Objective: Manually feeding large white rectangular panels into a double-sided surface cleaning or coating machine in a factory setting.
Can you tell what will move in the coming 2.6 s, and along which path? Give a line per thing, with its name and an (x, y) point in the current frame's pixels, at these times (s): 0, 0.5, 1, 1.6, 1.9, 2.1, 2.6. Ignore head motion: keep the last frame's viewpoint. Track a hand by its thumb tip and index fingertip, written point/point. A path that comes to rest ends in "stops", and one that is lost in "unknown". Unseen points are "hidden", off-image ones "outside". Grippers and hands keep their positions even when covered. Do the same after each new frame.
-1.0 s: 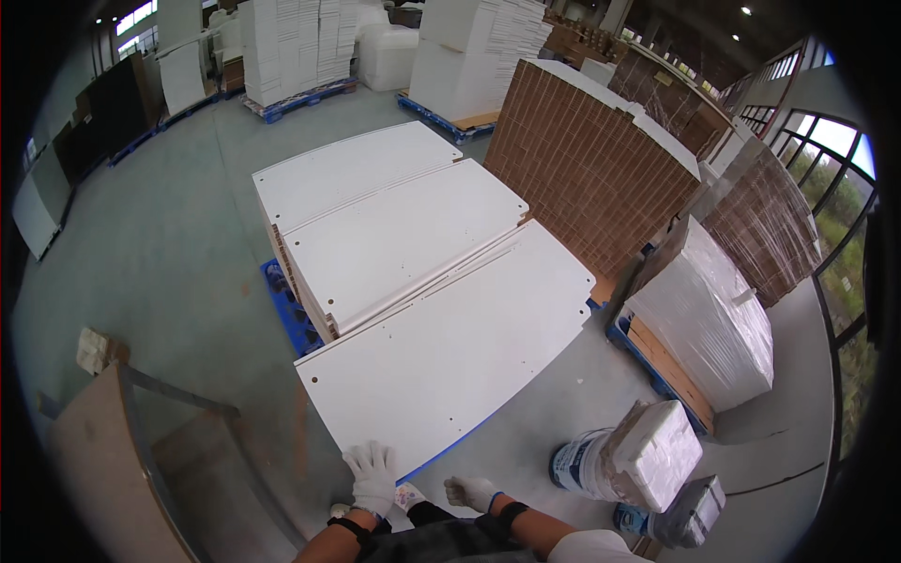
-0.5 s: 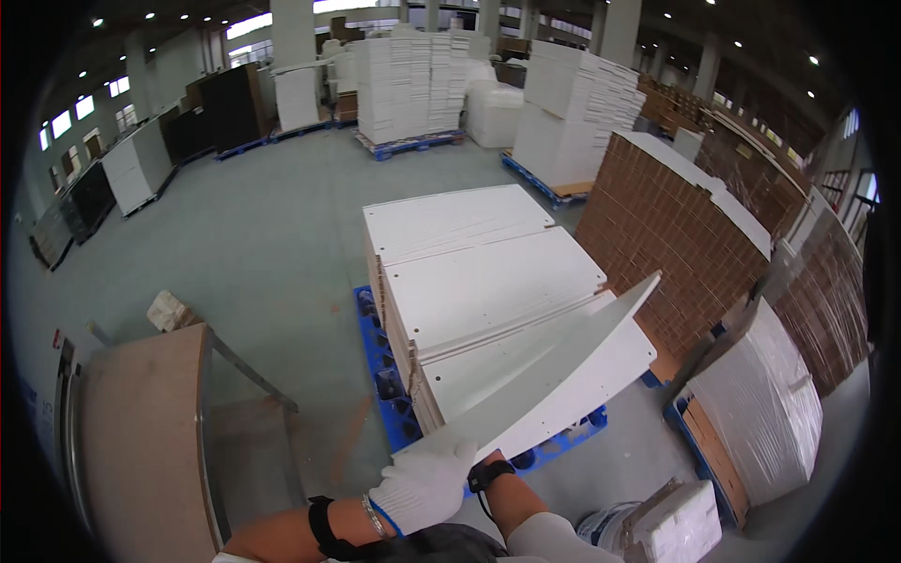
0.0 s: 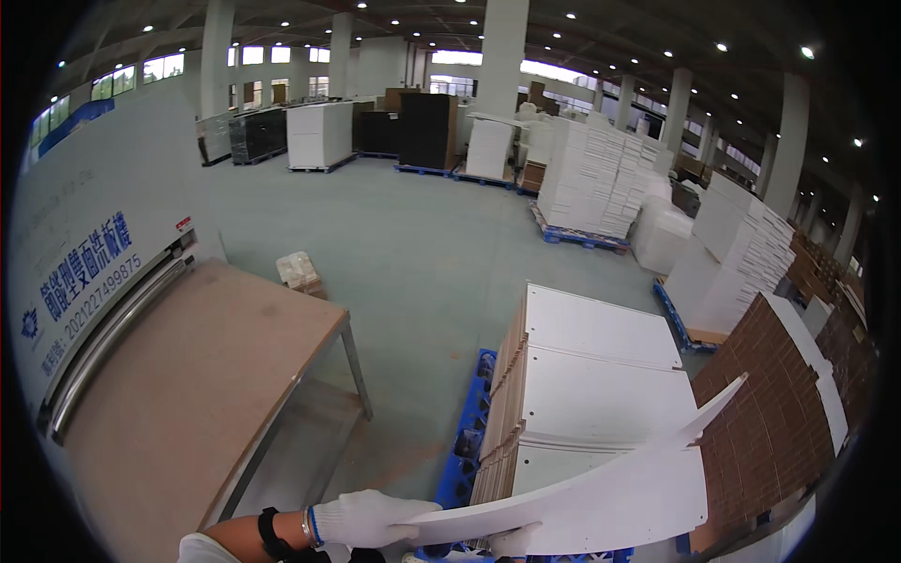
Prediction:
large white rectangular panel: (598, 481) (400, 316) (164, 371) (125, 398) (126, 393) stops
left hand: (418, 529)/(440, 509) (302, 510)/(296, 500) (194, 511)/(204, 514) (157, 506)/(169, 511) (157, 499)/(171, 503) (148, 490)/(161, 494) (134, 482)/(145, 482)
right hand: (543, 518)/(522, 500) (492, 401)/(480, 398) (251, 364)/(268, 381) (178, 370)/(198, 380) (183, 366)/(198, 372) (219, 373)/(226, 381) (319, 408)/(319, 416)

